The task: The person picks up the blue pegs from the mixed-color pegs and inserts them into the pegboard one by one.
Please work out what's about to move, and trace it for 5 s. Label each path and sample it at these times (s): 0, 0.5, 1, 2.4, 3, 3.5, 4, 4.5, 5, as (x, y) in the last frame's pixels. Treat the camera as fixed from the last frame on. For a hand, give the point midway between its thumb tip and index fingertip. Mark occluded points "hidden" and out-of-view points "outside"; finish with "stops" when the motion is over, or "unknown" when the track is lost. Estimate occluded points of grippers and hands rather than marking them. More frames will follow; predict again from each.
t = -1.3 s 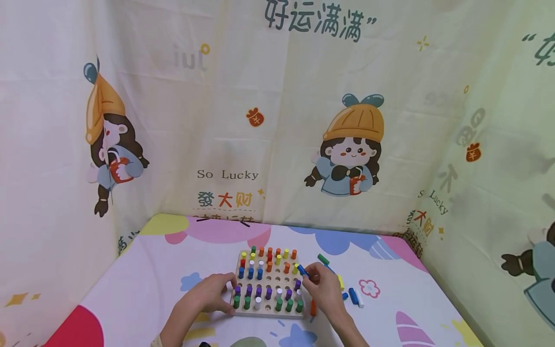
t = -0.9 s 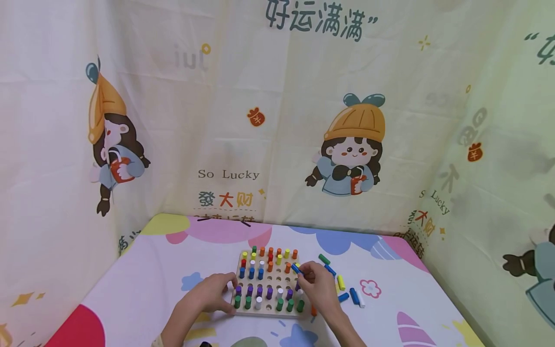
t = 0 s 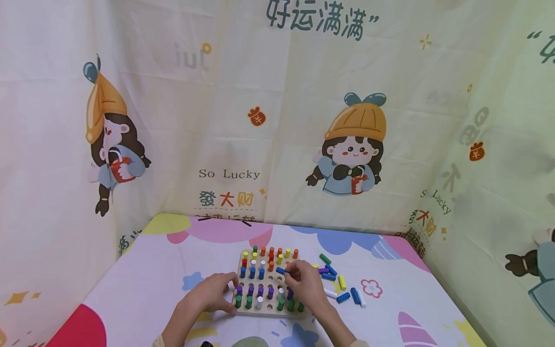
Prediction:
blue peg: (282, 271) (276, 275) (273, 276) stops
right hand: (284, 278) (278, 277) (275, 277) (279, 278) (296, 278) (306, 278) (319, 278) (330, 280) (332, 280)

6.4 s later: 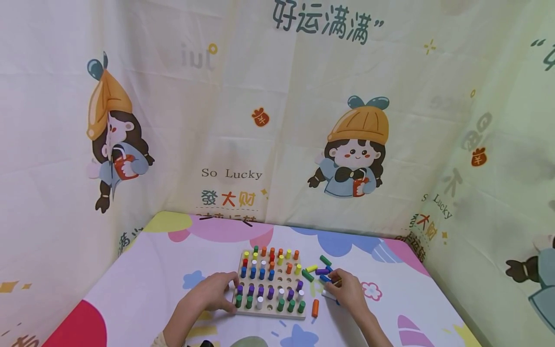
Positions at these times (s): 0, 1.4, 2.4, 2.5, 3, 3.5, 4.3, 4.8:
blue peg: (325, 279) (301, 269) (285, 275) (284, 276) stops
right hand: (329, 285) (303, 275) (287, 278) (287, 279) (283, 277) (282, 276) (295, 278) (305, 282)

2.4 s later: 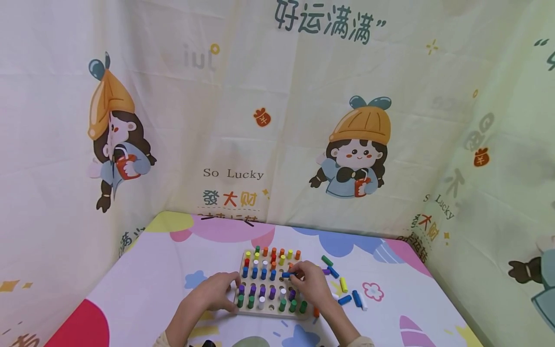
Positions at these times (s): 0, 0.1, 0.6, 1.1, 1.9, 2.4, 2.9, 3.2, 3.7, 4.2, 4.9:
right hand: (289, 278) (288, 279) (285, 277) (284, 276) (297, 278) (307, 282) (318, 282) (324, 281) (332, 279) stops

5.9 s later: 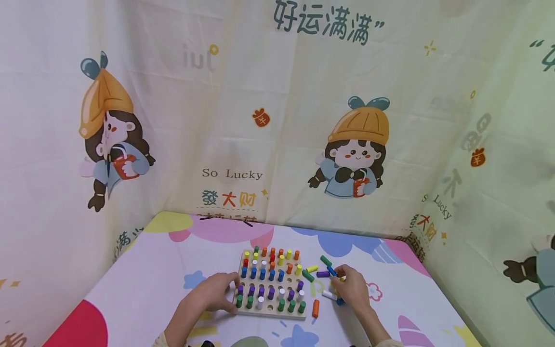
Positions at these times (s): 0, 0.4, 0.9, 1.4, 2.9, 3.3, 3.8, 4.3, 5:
blue peg: (331, 272) (326, 273) (318, 271) (309, 272) (292, 278) stops
right hand: (336, 279) (331, 280) (322, 280) (313, 279) (293, 278) (291, 276) (295, 278) (310, 287) (333, 296)

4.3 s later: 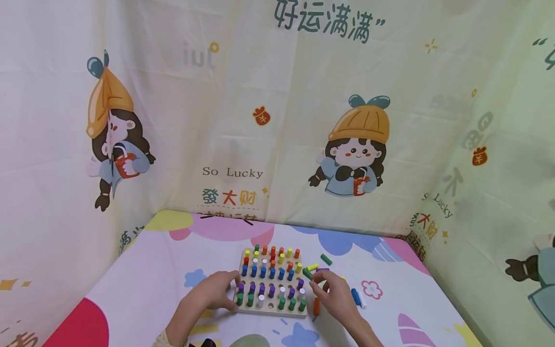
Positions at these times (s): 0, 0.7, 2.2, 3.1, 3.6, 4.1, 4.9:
blue peg: hidden hidden (342, 299) (338, 291) (329, 285) (322, 282) (308, 277)
right hand: (311, 285) (333, 294) (344, 304) (338, 296) (330, 290) (323, 288) (310, 281)

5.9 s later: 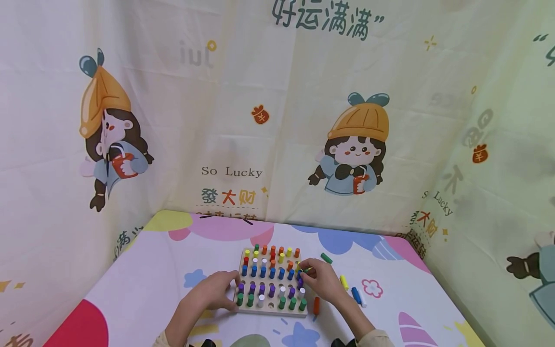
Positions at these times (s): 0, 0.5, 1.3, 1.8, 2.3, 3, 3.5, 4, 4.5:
blue peg: (356, 296) (356, 296) hidden hidden hidden (354, 292) (351, 292) (349, 289) (341, 281)
right hand: (298, 275) (305, 277) (329, 287) (342, 293) (352, 296) (355, 300) (354, 300) (351, 296) (343, 288)

